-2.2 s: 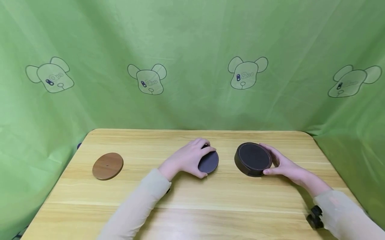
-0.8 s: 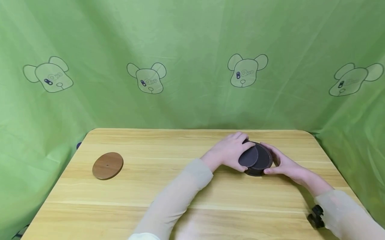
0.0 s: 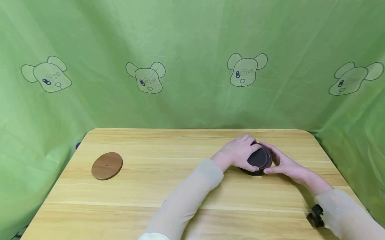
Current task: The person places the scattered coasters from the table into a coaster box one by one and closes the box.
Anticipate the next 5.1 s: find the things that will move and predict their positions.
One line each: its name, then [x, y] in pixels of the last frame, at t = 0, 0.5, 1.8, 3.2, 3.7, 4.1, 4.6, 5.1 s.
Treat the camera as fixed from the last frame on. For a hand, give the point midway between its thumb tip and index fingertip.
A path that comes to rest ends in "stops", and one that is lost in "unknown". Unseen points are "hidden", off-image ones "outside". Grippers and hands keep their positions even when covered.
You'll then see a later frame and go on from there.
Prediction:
left hand: [268, 157] [270, 158] [251, 151] [197, 148] [181, 150] [169, 152] [152, 153] [136, 154]

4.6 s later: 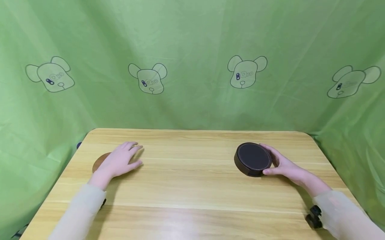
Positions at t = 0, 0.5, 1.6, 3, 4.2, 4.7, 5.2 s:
round brown wooden lid: [107, 165] [107, 165] [108, 165] [122, 162] [170, 153] [191, 150] [210, 151]
left hand: [153, 153] [137, 154] [123, 163] [135, 160] [181, 152] [202, 150] [220, 150]

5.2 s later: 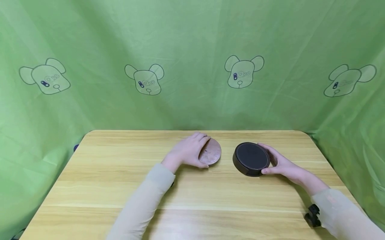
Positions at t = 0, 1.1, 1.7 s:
round brown wooden lid: [208, 151] [244, 152] [253, 156]
left hand: [218, 151] [252, 151] [261, 154]

